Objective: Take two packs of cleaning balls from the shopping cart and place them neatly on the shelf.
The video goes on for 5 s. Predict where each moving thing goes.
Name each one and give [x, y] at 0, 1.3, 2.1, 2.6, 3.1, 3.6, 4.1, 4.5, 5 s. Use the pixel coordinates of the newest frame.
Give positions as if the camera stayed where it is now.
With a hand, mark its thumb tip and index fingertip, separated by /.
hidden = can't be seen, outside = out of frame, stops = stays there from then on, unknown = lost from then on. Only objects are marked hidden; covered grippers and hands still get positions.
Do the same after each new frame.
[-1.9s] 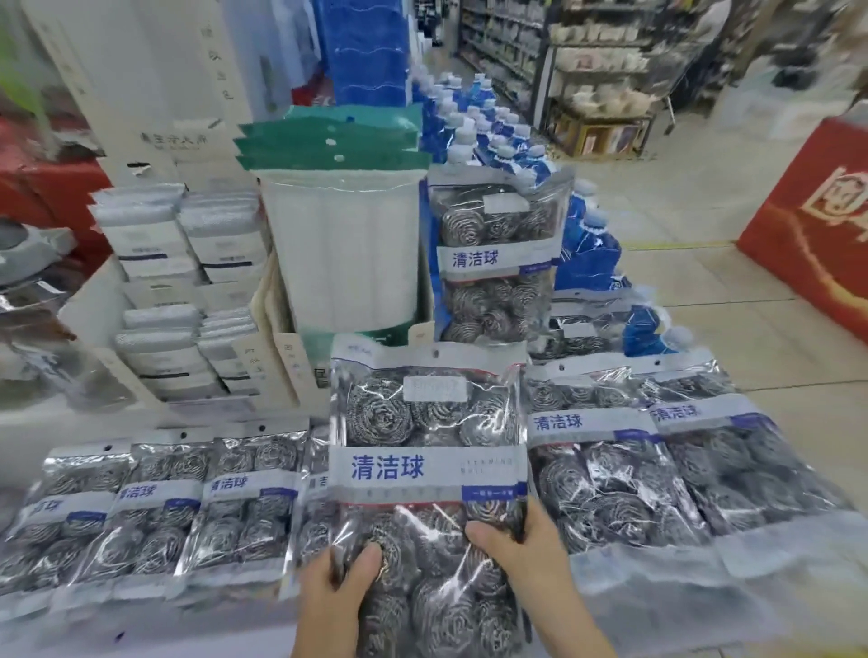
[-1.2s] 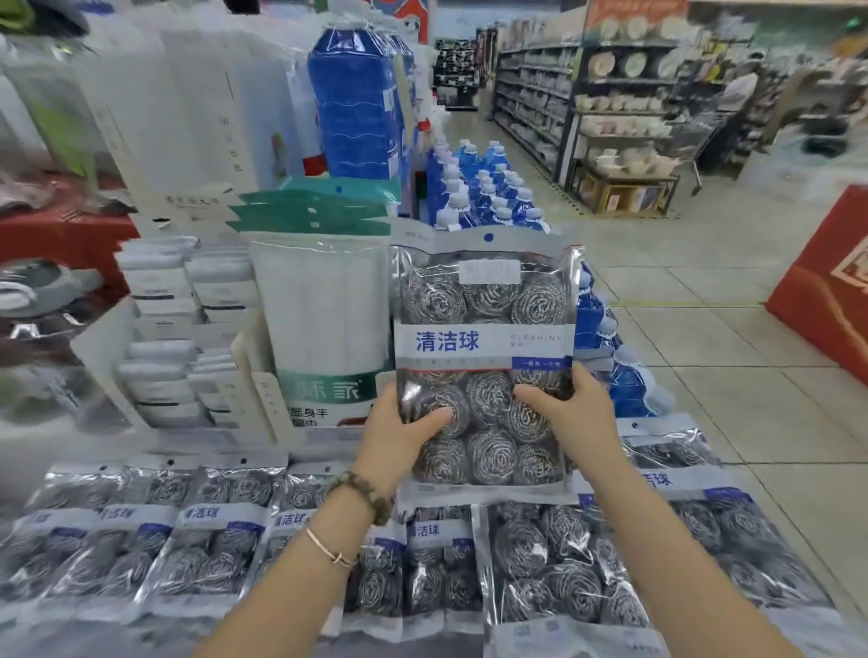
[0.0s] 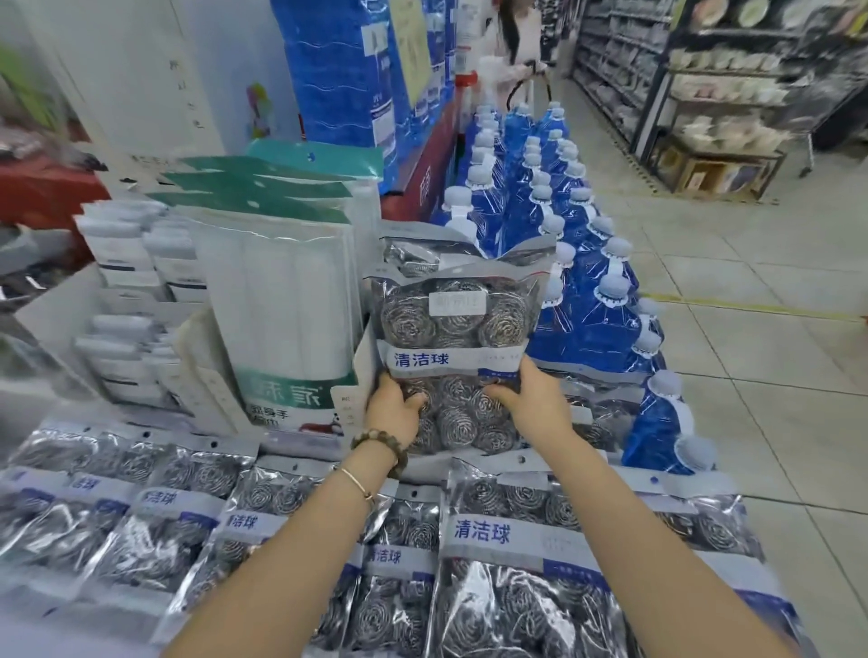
left hand: [419, 391]/[398, 372] [484, 392]/[451, 305] [426, 416]/[422, 372] [253, 606]/[244, 559] outside outside outside outside outside
right hand: [483, 384]/[499, 365] [488, 480]/[517, 467] [478, 481]/[493, 451] [332, 583]/[339, 542] outside outside outside outside outside

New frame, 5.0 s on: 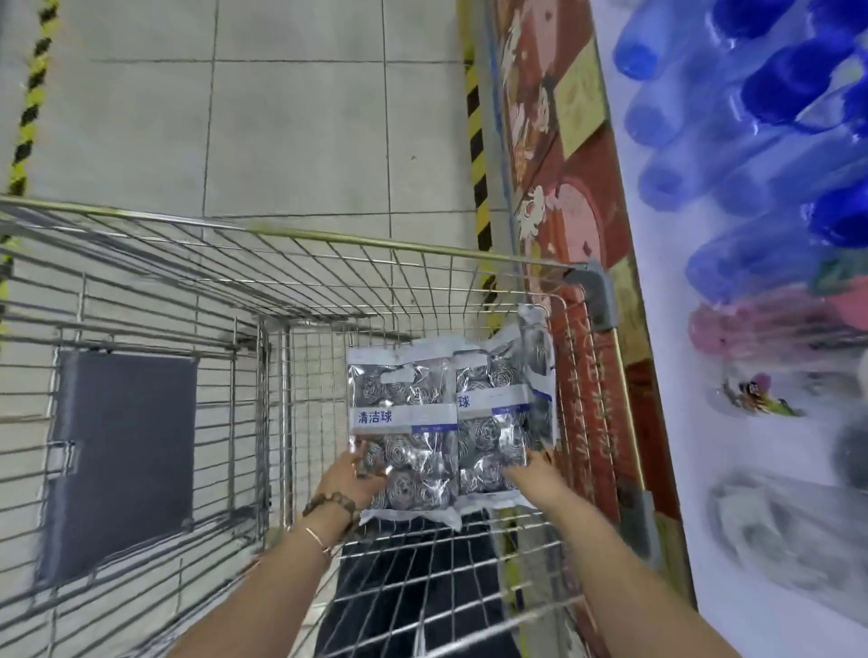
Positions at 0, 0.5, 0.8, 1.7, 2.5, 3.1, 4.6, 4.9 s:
large pack of steel cleaning balls: [403, 430] [402, 437] [400, 441] [341, 398] [603, 551] outside outside outside
large pack of steel cleaning balls: [488, 414] [494, 424] [490, 421] [539, 401] outside outside hidden hidden
left hand: [393, 481]/[368, 459] [397, 462]/[365, 467] [397, 463]/[362, 475] [317, 500]/[297, 473] outside outside unknown
right hand: [500, 474]/[521, 455] [487, 448]/[523, 462] [487, 452]/[517, 460] [594, 517]/[602, 516] outside outside unknown

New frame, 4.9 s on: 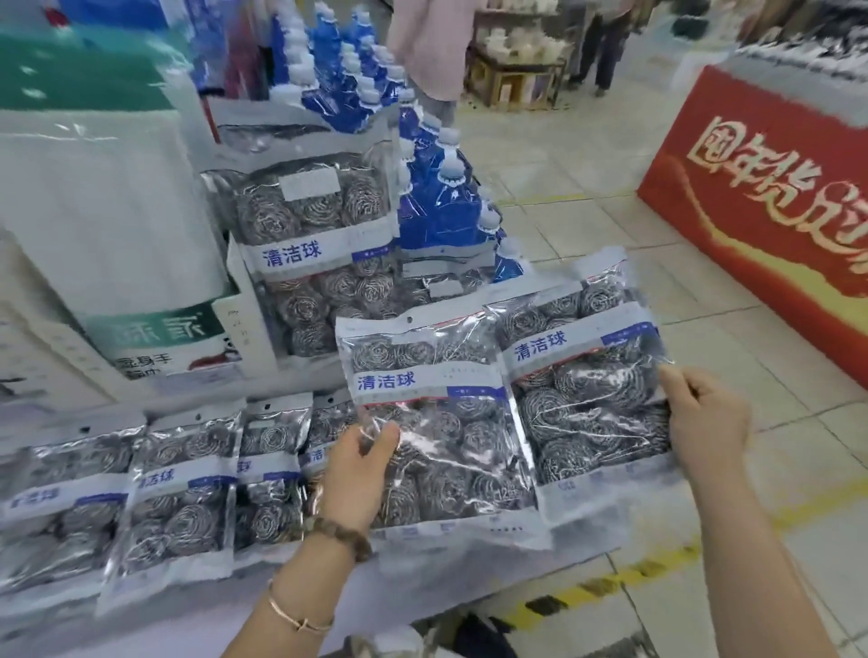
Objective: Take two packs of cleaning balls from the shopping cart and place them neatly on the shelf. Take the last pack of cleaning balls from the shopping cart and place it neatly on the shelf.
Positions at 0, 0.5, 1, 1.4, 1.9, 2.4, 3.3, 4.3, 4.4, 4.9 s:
large pack of steel cleaning balls: [437, 414] [463, 409] [456, 407] [457, 410] [444, 420] [448, 400] [454, 398] hidden hidden hidden
large pack of steel cleaning balls: [583, 376] [563, 373] [567, 377] [573, 377] [573, 377] [573, 377] [573, 377] hidden hidden hidden
left hand: [394, 420]/[392, 445] [451, 422]/[396, 387] [533, 430]/[499, 370] [529, 433]/[500, 373] [496, 561]/[544, 485] [512, 511]/[535, 444] [519, 397]/[479, 358] outside outside unknown
right hand: [661, 364]/[663, 394] [622, 350]/[630, 337] [531, 367]/[531, 329] [528, 366]/[530, 330] [530, 368]/[532, 334] [533, 370]/[536, 335] [537, 374]/[537, 342] outside outside outside

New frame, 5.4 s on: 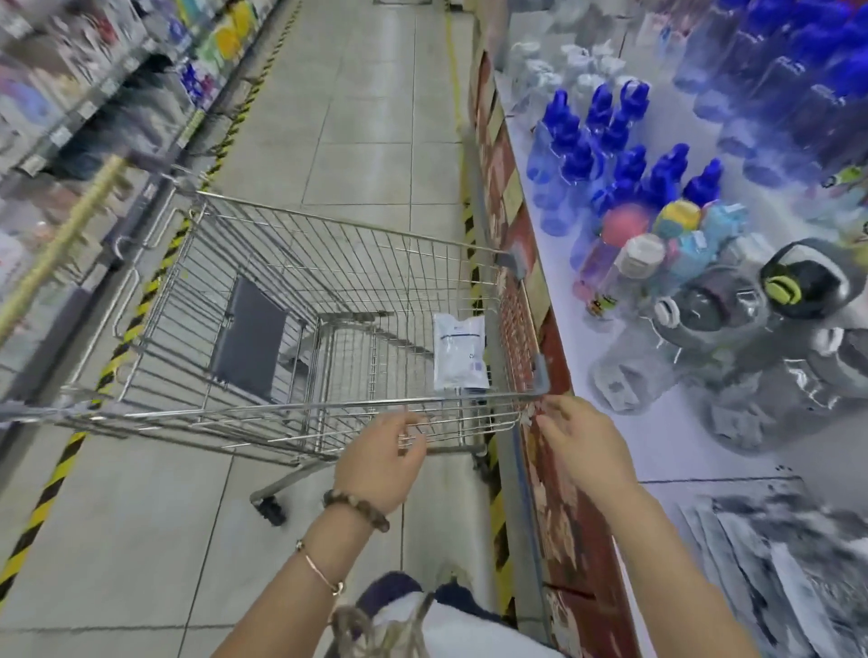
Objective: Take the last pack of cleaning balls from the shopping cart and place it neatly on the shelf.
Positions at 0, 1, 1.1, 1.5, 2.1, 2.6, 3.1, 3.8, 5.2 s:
small pack of steel cleaning balls: [460, 353] [460, 355] [460, 357] [464, 353] [469, 316] [554, 317] [618, 437] outside outside
left hand: [423, 429]/[423, 411] [454, 364]/[435, 365] [460, 363]/[437, 367] [458, 359]/[449, 365] [459, 317]/[455, 312] [530, 341]/[546, 311] [581, 389]/[579, 381] outside/[810, 600] outside
right hand: [540, 415]/[542, 401] [479, 346]/[481, 343] [479, 349]/[481, 348] [493, 369]/[494, 368] [486, 313]/[491, 308] [540, 307]/[536, 307] [607, 448]/[614, 429] outside outside

